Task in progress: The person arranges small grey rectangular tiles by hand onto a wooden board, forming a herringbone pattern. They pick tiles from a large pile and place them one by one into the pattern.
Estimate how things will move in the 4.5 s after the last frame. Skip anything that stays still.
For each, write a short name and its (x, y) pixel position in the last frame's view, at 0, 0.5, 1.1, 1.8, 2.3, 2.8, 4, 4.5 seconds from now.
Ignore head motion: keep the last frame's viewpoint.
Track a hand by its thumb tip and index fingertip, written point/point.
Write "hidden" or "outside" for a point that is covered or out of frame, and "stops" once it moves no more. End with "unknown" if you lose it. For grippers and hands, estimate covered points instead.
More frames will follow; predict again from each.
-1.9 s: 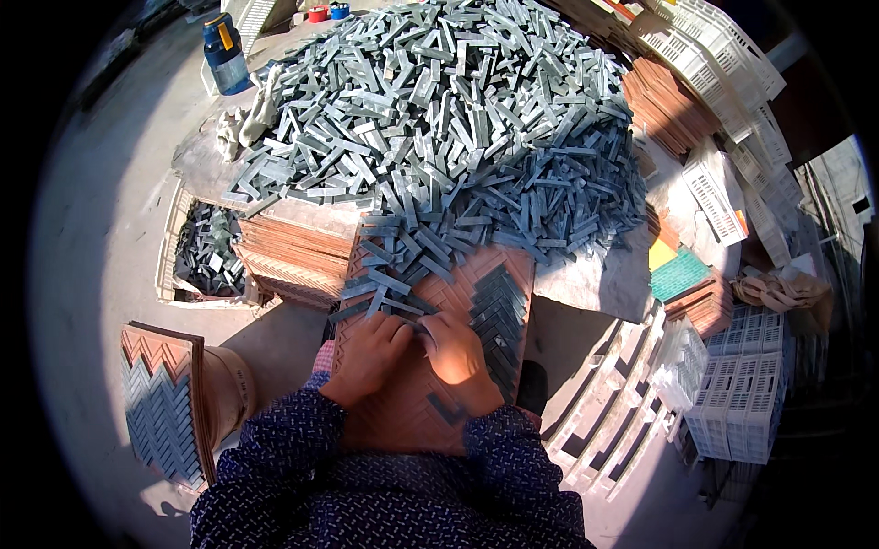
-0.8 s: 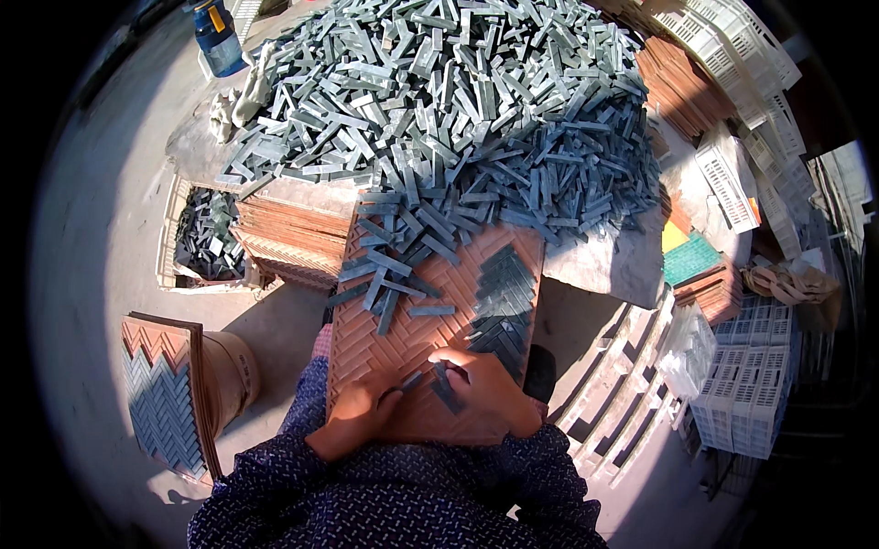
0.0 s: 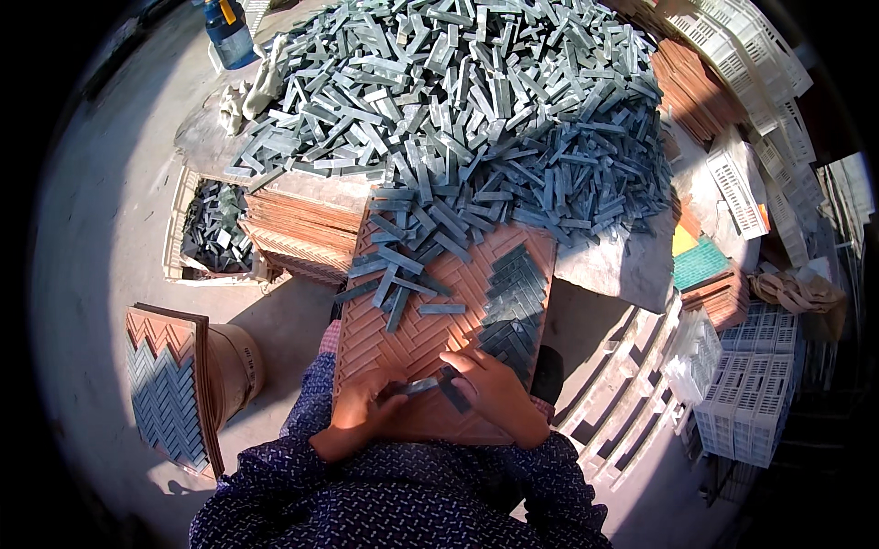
grey rectangular tile: (419, 386) (422, 378) (298, 318) hidden hidden hidden hidden hidden
grey rectangular tile: (397, 310) (397, 310) (397, 310) (397, 310) (397, 310) (397, 310) (397, 310) (414, 345)
grey rectangular tile: (413, 287) (413, 287) (413, 287) (413, 287) (413, 287) (413, 287) (411, 284) (462, 360)
left hand: (403, 398)/(403, 381) (410, 402)/(410, 374) (297, 323)/(289, 309) (402, 403)/(407, 371) (398, 393)/(393, 376) (403, 398)/(402, 385) (410, 363)/(401, 344) (411, 357)/(406, 340)
right hand: (456, 380)/(447, 360) (454, 390)/(454, 374) (459, 320)/(457, 300) (415, 399)/(413, 380) (479, 386)/(481, 370) (461, 394)/(463, 378) (431, 297)/(430, 283) (468, 371)/(473, 359)

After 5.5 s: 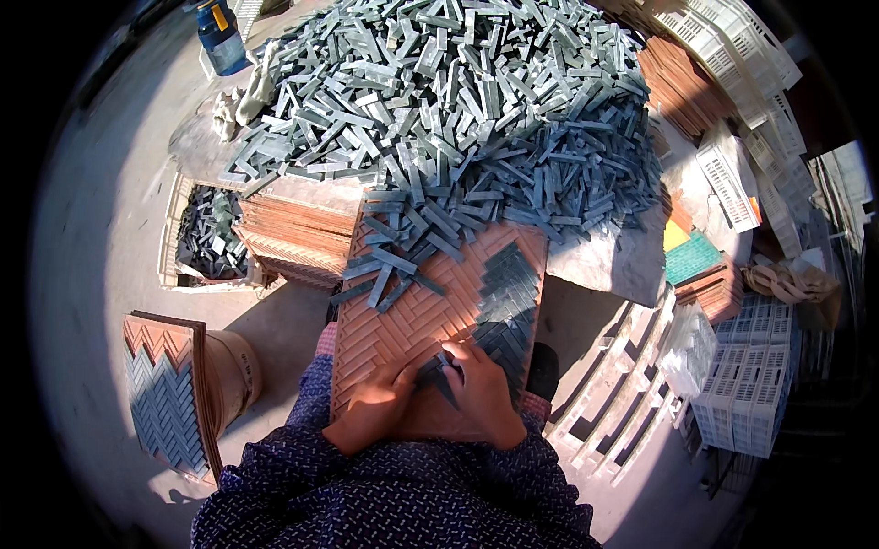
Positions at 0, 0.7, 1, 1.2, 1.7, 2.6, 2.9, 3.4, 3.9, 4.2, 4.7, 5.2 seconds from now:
grey rectangular tile: (429, 284) (429, 284) (429, 284) (429, 284) (429, 284) (429, 284) (429, 284) (446, 330) (457, 353) hidden hidden hidden
grey rectangular tile: (394, 294) (394, 294) (394, 294) (394, 294) (394, 294) (394, 294) (394, 294) (399, 308) (428, 352) (431, 349) hidden hidden
left hand: (408, 388)/(412, 370) (403, 390)/(411, 372) (350, 359)/(352, 344) (353, 367)/(354, 354) (373, 370)/(375, 358) (383, 381)/(386, 371) (381, 357)/(382, 345) (394, 321)/(391, 306) (419, 370)/(418, 352) (418, 370)/(429, 348) (374, 352)/(379, 337) (402, 375)/(414, 358)
right hand: (448, 366)/(448, 351) (439, 361)/(434, 349) (446, 361)/(444, 351) (447, 358)/(444, 348) (456, 365)/(456, 355) (461, 368)/(461, 357) (450, 356)/(453, 349) (449, 341)/(455, 327) (456, 358)/(462, 347) (464, 348)/(466, 336) (439, 352)/(443, 345) (427, 316)/(439, 306)

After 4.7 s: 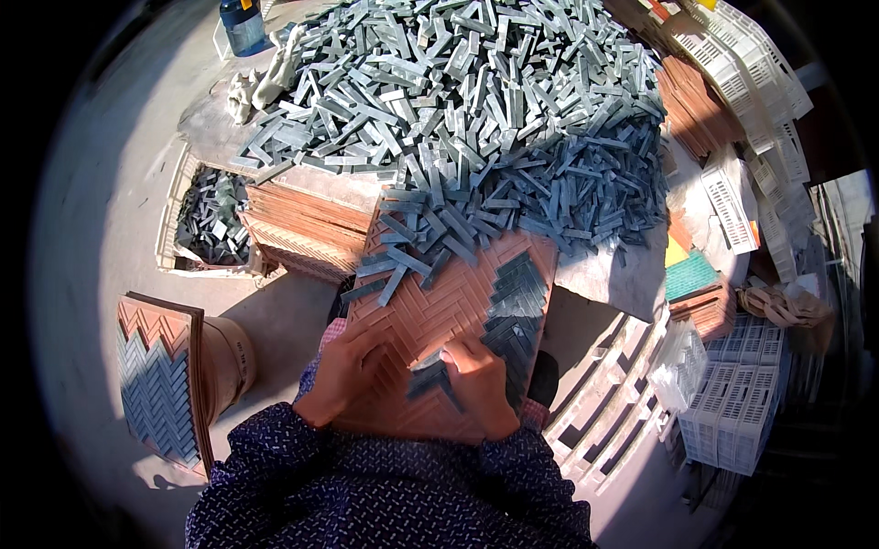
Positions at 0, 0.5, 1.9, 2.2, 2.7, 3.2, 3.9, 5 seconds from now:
grey rectangular tile: (391, 285) (391, 285) (391, 285) (391, 285) (391, 285) (397, 284) (423, 337) hidden
grey rectangular tile: (435, 269) (435, 269) (452, 339) (439, 344) (439, 344) hidden hidden hidden
grey rectangular tile: (460, 250) (460, 250) (460, 250) (460, 250) (462, 251) (455, 330) (460, 335) hidden
left hand: (381, 351)/(387, 336) (408, 376)/(421, 359) (416, 366)/(423, 347) (414, 367)/(424, 347) (414, 356)/(422, 338) (390, 310)/(386, 292) (407, 354)/(409, 336) (416, 353)/(424, 341)
right hand: (446, 354)/(450, 348) (436, 318)/(448, 308) (449, 336)/(455, 335) (448, 332)/(453, 329) (467, 268)/(477, 255) (466, 341)/(470, 335) (465, 335)/(460, 324) (467, 274)/(467, 263)

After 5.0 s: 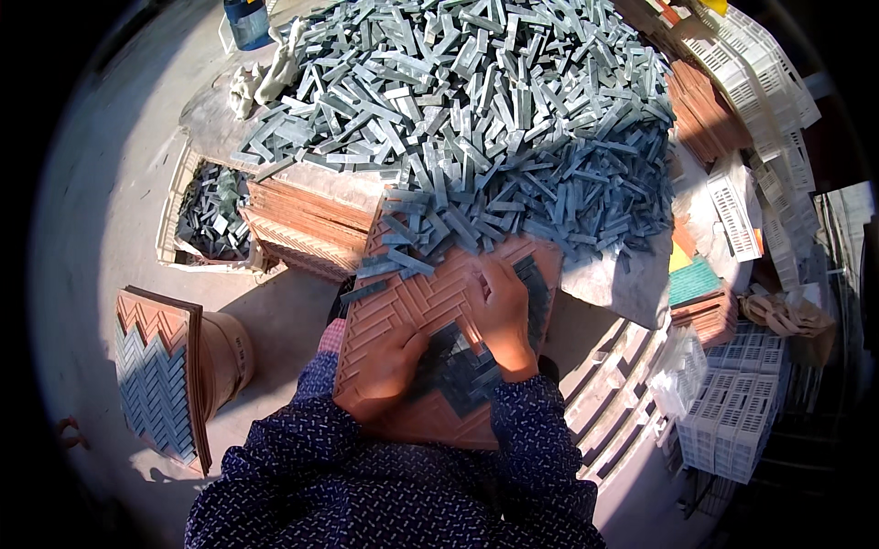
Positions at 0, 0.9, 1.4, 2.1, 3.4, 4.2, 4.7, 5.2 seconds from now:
grey rectangular tile: (482, 284) (462, 319) (463, 329) hidden hidden hidden hidden hidden
grey rectangular tile: (409, 262) (409, 262) (409, 262) (412, 271) (438, 321) hidden hidden hidden
grey rectangular tile: hidden hidden hidden (454, 305) (461, 313) (477, 315) (470, 306) (473, 309)
left hand: (416, 356)/(425, 343) (407, 346)/(413, 334) (400, 344)/(407, 335) (411, 311)/(415, 292) (420, 340)/(428, 324) (431, 335)/(446, 312) (431, 329)/(451, 307) (443, 331)/(460, 304)
right hand: (470, 277)/(471, 266) (460, 325)/(461, 304) (466, 331)/(464, 316) (452, 308)/(448, 297) (458, 309)/(460, 303) (481, 332)/(488, 317) (464, 309)/(466, 299) (475, 307)/(469, 295)

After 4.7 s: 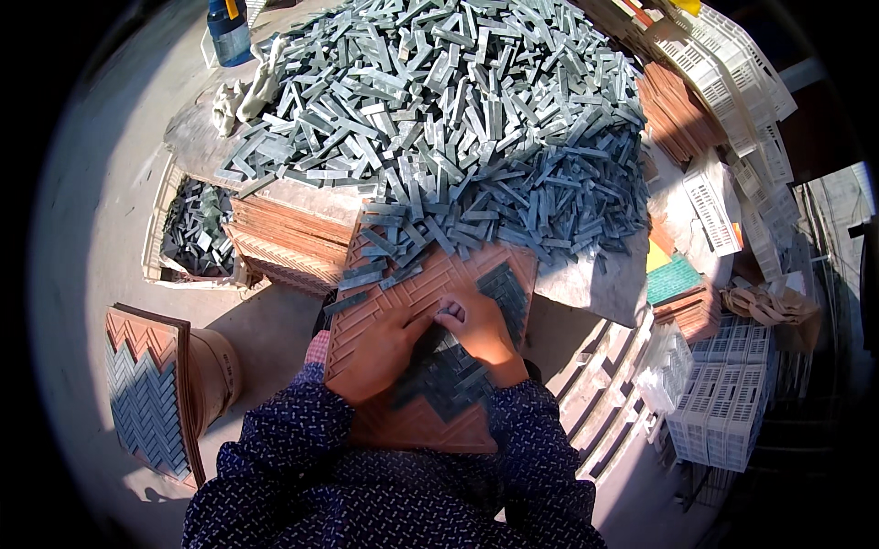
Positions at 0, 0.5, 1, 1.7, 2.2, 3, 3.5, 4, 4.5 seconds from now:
grey rectangular tile: hidden hidden hidden (462, 285) (458, 305) (454, 304) hidden hidden hidden
left hand: (411, 338)/(429, 316) (423, 339)/(438, 312) (401, 337)/(403, 317) (406, 277)/(401, 269) (400, 280)/(398, 271) (396, 304)/(394, 293) (405, 330)/(408, 314) (411, 324)/(412, 314) (394, 299)/(394, 281)
right hand: (442, 317)/(444, 307) (453, 315)/(447, 303) (450, 304)/(448, 286) (459, 303)/(455, 282) (461, 291)/(456, 277) (461, 309)/(453, 288) (464, 335)/(466, 318) (473, 376)/(474, 365) (470, 379)/(471, 368)

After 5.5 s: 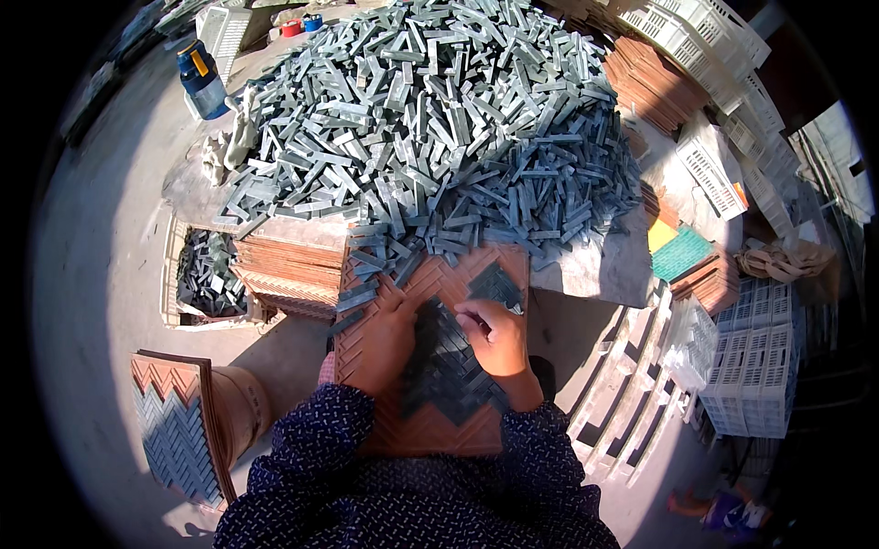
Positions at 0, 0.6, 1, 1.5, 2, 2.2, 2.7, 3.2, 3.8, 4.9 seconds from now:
left hand: (408, 315)/(415, 302) (409, 293)/(406, 288) (398, 312)/(393, 312) (407, 311)/(403, 307) (408, 318)/(404, 306) (405, 315)/(402, 303) (404, 323)/(411, 303) (413, 318)/(421, 298) stops
right hand: (461, 318)/(461, 306) (463, 268)/(458, 259) (450, 291)/(444, 286) (456, 297)/(451, 284) (434, 300)/(433, 288) (433, 302)/(431, 289) (443, 285)/(441, 276) (450, 263)/(461, 253) (452, 288)/(454, 280) (462, 289)/(452, 273)

